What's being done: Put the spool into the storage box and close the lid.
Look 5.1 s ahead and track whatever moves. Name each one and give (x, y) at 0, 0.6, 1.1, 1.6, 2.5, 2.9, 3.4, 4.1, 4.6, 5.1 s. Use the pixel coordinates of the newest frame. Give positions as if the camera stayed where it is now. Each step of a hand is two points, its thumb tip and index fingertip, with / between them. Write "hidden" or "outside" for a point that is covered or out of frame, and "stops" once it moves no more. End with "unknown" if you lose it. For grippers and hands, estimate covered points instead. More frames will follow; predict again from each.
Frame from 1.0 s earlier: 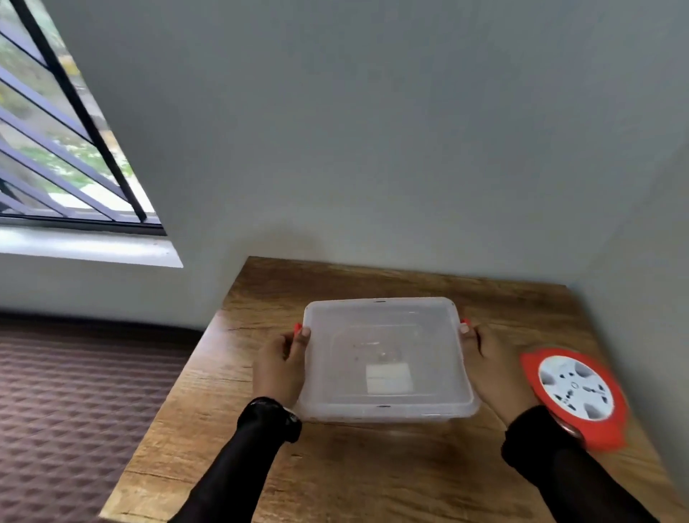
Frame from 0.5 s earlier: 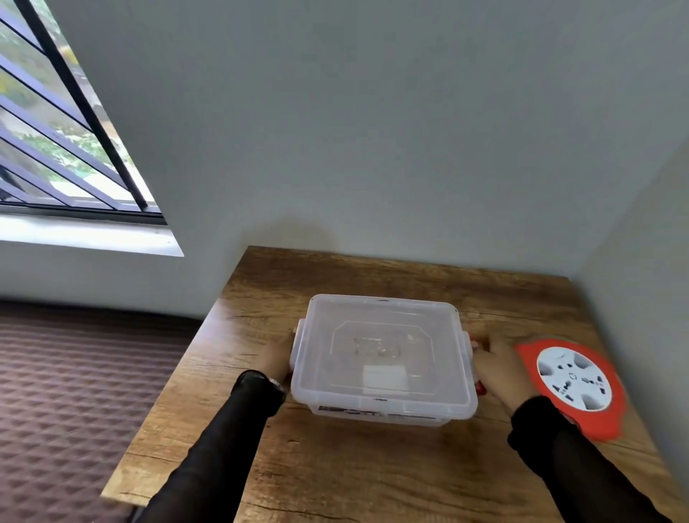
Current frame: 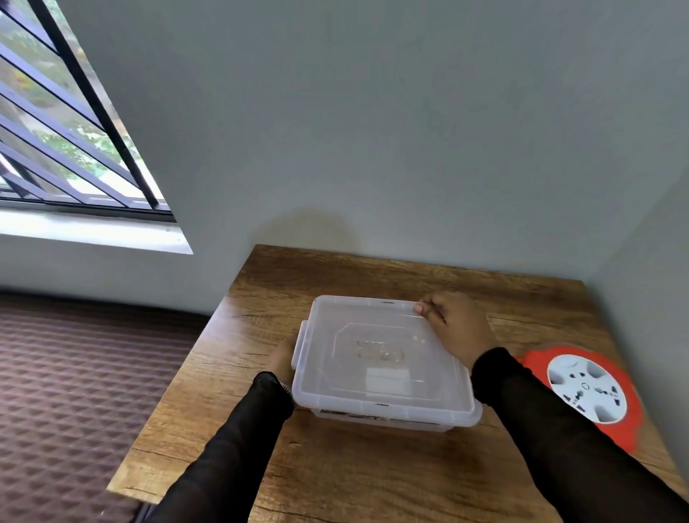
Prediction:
clear plastic storage box with red latches: (388, 371) (391, 365) (398, 356) stops
clear plastic lid: (384, 357) (414, 301) (500, 257) (520, 303) (520, 303) (520, 303) (520, 303) (521, 296) (447, 253) (391, 346)
red and white extension cord spool: (586, 391) (586, 391) (586, 391) (577, 391) (549, 275) (396, 342) (395, 359) stops
right hand: (417, 303)/(417, 311) (476, 238)/(476, 235) (561, 300)/(553, 288) (586, 353)/(599, 338) (562, 263)/(584, 221) (399, 323)/(406, 291) (433, 313)/(432, 322) (509, 319)/(495, 307) (522, 206)/(569, 145) (455, 334)/(470, 334)

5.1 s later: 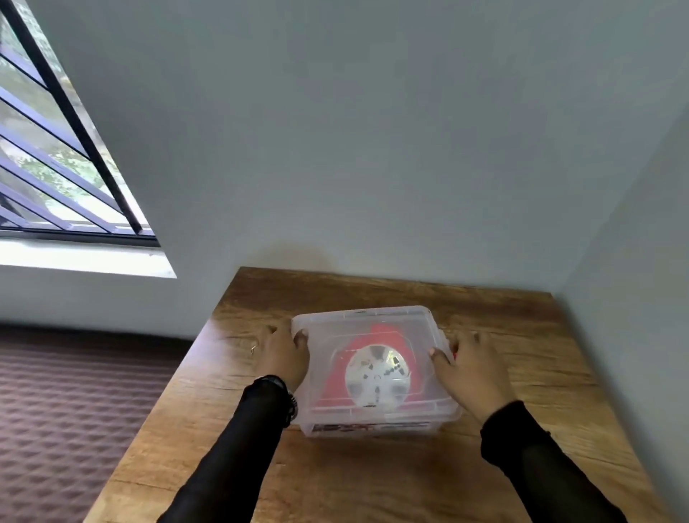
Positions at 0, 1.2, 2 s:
clear plastic storage box with red latches: (371, 386) (365, 377) (325, 285)
clear plastic lid: (372, 361) (366, 359) (325, 270)
red and white extension cord spool: (375, 374) (375, 374) (324, 268)
left hand: (300, 329)/(289, 322) (299, 338)/(279, 330) (276, 250)/(266, 246)
right hand: (432, 346)/(446, 346) (434, 351)/(441, 351) (370, 270)/(376, 262)

